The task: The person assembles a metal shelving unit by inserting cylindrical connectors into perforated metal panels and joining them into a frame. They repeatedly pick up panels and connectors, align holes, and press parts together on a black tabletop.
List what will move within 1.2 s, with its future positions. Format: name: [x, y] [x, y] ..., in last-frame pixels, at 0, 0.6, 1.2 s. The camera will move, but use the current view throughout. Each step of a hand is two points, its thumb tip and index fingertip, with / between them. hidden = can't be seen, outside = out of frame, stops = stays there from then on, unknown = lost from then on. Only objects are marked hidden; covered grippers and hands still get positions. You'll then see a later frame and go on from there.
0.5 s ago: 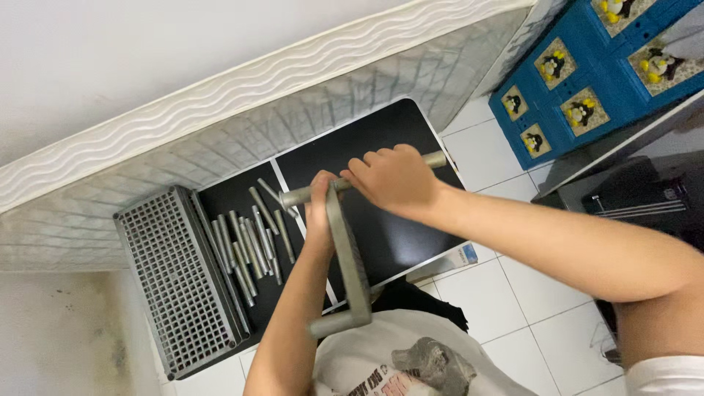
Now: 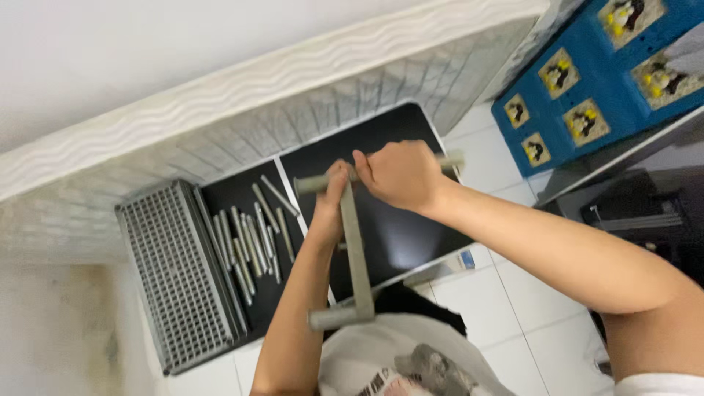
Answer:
right hand: [356, 157]/[384, 177] [366, 176]/[390, 170] [370, 169]/[392, 168]

